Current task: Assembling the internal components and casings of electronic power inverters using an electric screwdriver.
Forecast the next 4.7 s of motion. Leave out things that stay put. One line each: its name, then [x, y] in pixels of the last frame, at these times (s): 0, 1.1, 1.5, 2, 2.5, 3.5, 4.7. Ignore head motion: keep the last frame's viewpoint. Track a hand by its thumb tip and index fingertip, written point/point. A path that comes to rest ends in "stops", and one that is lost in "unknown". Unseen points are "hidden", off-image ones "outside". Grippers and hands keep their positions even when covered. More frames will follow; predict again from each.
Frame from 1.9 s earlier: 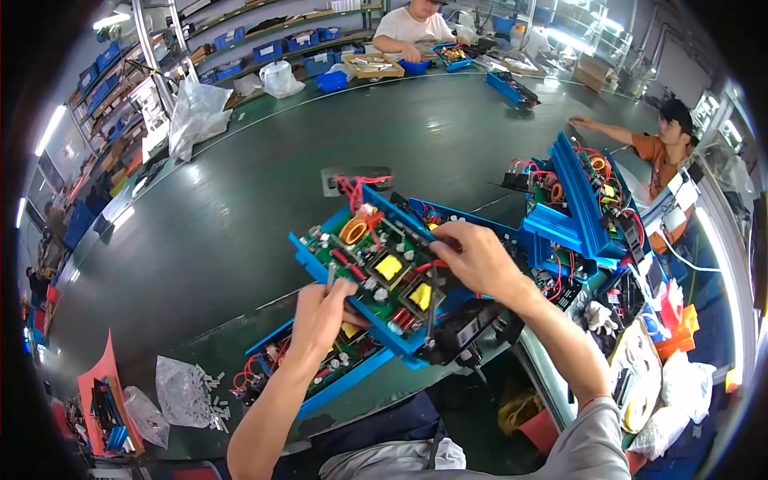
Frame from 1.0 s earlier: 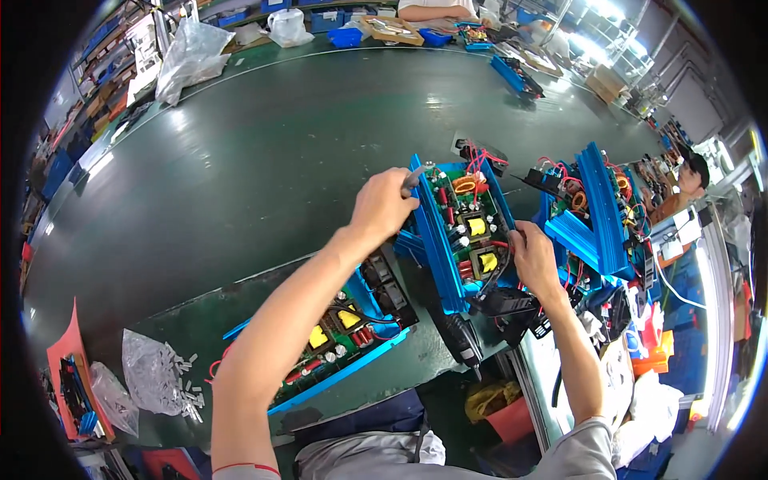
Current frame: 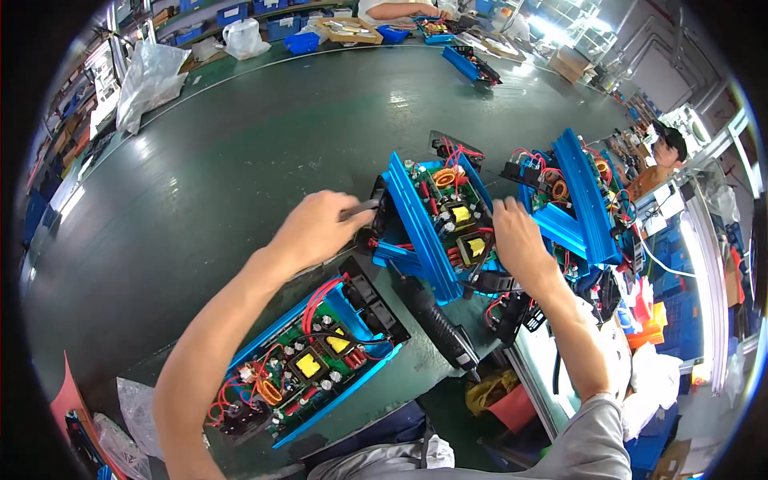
black electric screwdriver: [439, 324] [439, 324] [439, 324] [467, 302] [455, 353] [351, 436] [375, 444]
metal tweezers: [358, 210] [249, 464] [235, 436] [182, 411] [198, 421] hidden hidden
left hand: [363, 217]/[349, 219] [236, 451]/[234, 450] [234, 447]/[232, 449] [191, 412]/[180, 403] [185, 394]/[180, 391] [301, 391]/[296, 381] [310, 393]/[306, 393]
right hand: [500, 222]/[492, 205] [393, 394]/[380, 374] [390, 374]/[374, 359] [468, 354]/[480, 335] [451, 405]/[468, 381] [404, 455]/[392, 445] [407, 432]/[381, 456]

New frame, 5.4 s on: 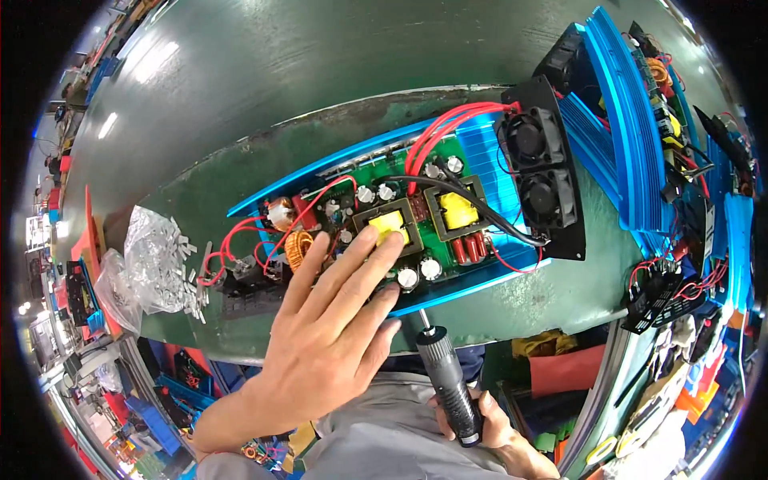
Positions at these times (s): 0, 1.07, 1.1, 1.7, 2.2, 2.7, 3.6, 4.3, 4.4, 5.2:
black electric screwdriver: [448, 384] [472, 369] [478, 371] [427, 388] [420, 398] [410, 390] [409, 389] [448, 378] [427, 382] [401, 398]
left hand: [374, 332]/[384, 302] [343, 304]/[342, 278] [285, 291]/[281, 269] [161, 235]/[159, 220] [286, 275]/[284, 242] [329, 310]/[333, 300] [339, 337]/[354, 298] [203, 254]/[202, 242] [191, 250]/[190, 239] [310, 285]/[310, 273]
right hand: [487, 392]/[424, 401] [502, 370]/[458, 379] [508, 370]/[467, 371] [445, 397]/[429, 377] [429, 397]/[417, 377] [439, 384]/[396, 386] [448, 395]/[405, 387] [480, 380]/[447, 369] [460, 387]/[433, 376] [417, 393]/[404, 378]

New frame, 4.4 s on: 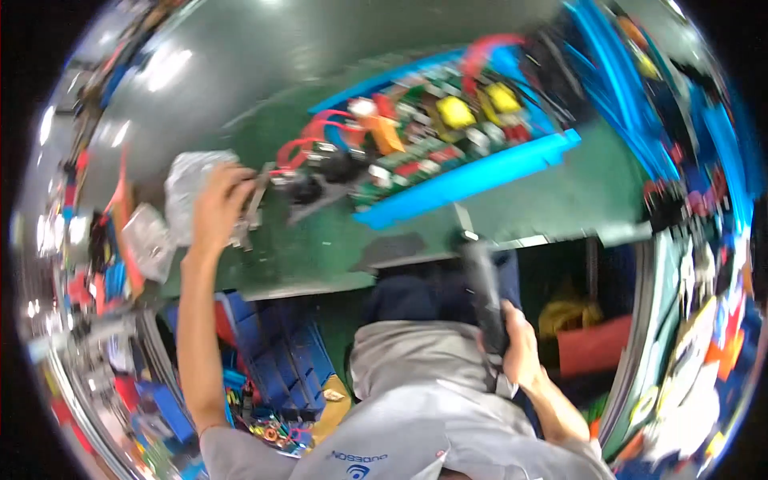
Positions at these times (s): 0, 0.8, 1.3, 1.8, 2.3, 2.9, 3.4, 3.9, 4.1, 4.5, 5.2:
blue inverter with open circuit board: [444, 132] [444, 132] [444, 132] [444, 132] [444, 132] [444, 132] [444, 132] [444, 132] [443, 125] [361, 37] outside
black electric screwdriver: [484, 294] [455, 283] [443, 296] [449, 288] [445, 290] [454, 306] [447, 304] [455, 311] [477, 306] [493, 286] [553, 185]
left hand: [241, 183]/[241, 174] [384, 167]/[385, 156] [385, 193]/[386, 187] [381, 171]/[382, 164] [375, 174]/[382, 168] [393, 190]/[391, 182] [389, 189]/[388, 184] [406, 214]/[405, 184] [423, 208]/[418, 190] [305, 89]/[292, 71] [609, 36]/[577, 58]
right hand: [513, 310]/[481, 312] [476, 304]/[458, 300] [467, 300]/[436, 323] [476, 310]/[456, 297] [472, 308]/[445, 300] [486, 302]/[427, 325] [483, 312]/[433, 334] [479, 316]/[452, 344] [499, 316]/[475, 326] [519, 305]/[494, 297] [549, 237]/[568, 210]

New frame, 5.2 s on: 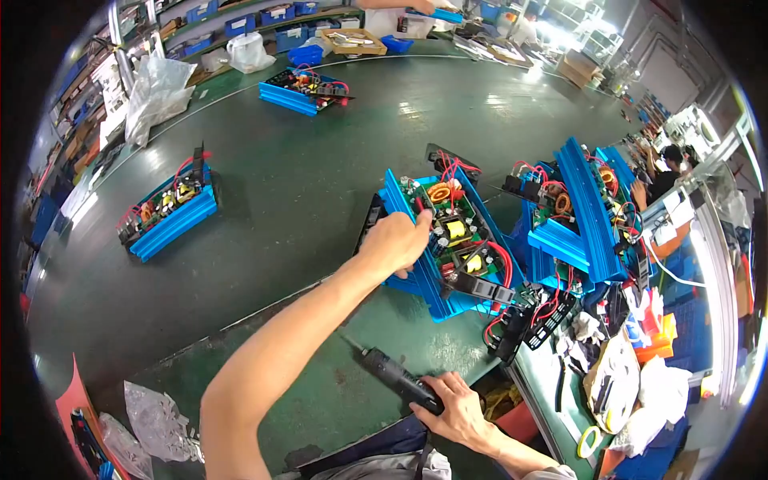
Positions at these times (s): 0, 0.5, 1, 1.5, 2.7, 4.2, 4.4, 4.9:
blue inverter with open circuit board: [446, 238] [451, 232] [333, 333] [297, 371] [302, 374] [270, 398] stops
black electric screwdriver: [400, 380] [407, 360] [446, 334] [464, 338] stops
metal tweezers: [207, 428] [207, 428] [207, 428] [207, 428] [207, 428] [207, 428] [202, 421] [204, 446]
left hand: [424, 219]/[401, 253] [423, 226]/[405, 242] [281, 323]/[293, 312] [269, 351]/[270, 341] [299, 329]/[295, 316] [229, 445]/[212, 433] [216, 433]/[203, 426] [203, 458]/[195, 453]
right hand: [412, 411]/[422, 385] [420, 390]/[433, 364] [451, 365]/[466, 341] [425, 362]/[429, 335] [407, 343]/[401, 300] [282, 445]/[264, 445] [199, 420]/[189, 420] [185, 419]/[179, 413]

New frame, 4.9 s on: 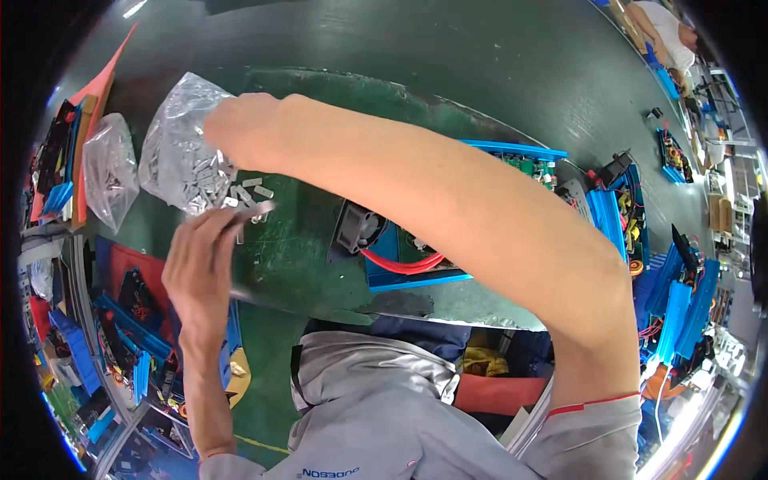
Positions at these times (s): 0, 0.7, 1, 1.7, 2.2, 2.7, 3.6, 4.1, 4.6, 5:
blue inverter with open circuit board: [438, 250] [438, 250] [459, 203] [458, 208] [464, 205] stops
black electric screwdriver: [582, 296] [582, 296] [582, 296] [582, 296] [582, 296] [582, 296] [557, 306] [429, 338] [433, 325] [430, 346]
metal tweezers: [250, 212] [352, 271] [343, 299] [340, 279] [343, 305] [508, 291] [456, 269] [452, 225] [446, 222] [458, 258]
small metal clamp plate: hidden [479, 270] [528, 274] [524, 285] [521, 293] [504, 309] hidden hidden hidden hidden
left hand: [223, 230]/[219, 216] [339, 275]/[347, 261] [323, 301]/[333, 286] [308, 275]/[311, 293] [310, 296]/[302, 298] [479, 292]/[473, 277] [433, 259]/[433, 252] [448, 228]/[450, 214] [445, 228]/[447, 204] [440, 254]/[448, 249]
right hand: [231, 162]/[227, 149] [493, 277]/[491, 261] [525, 281]/[545, 258] [510, 283]/[527, 261] [516, 300]/[529, 291] [509, 312]/[509, 300] [543, 336]/[569, 326] [422, 381]/[442, 352] [428, 372]/[447, 342] [465, 356]/[419, 366]

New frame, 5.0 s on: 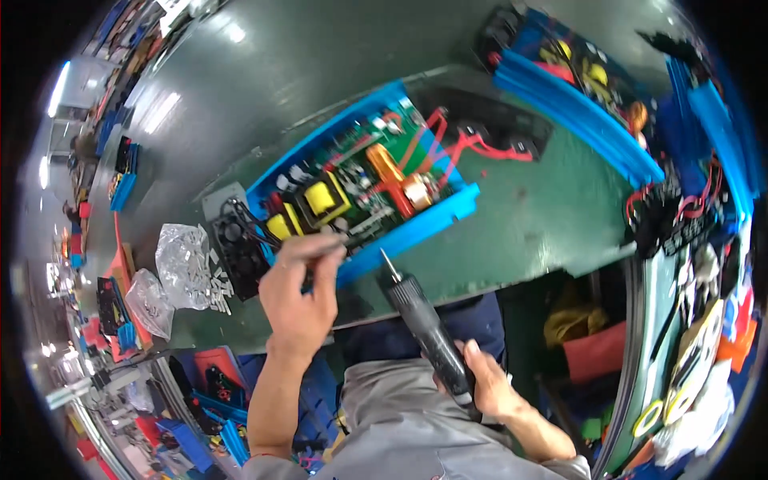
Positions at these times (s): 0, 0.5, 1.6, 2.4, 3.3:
black electric screwdriver: [433, 340] [461, 348] [435, 356] [575, 270] [592, 236]
metal tweezers: [314, 251] [326, 278] hidden [341, 121] [278, 22]
left hand: [332, 251]/[328, 244] [342, 261]/[334, 249] [343, 289]/[349, 256] [331, 124]/[329, 104] [275, 31]/[272, 29]
right hand: [470, 339]/[430, 365] [496, 335]/[437, 377] [468, 367]/[440, 380] [552, 322]/[568, 294] outside

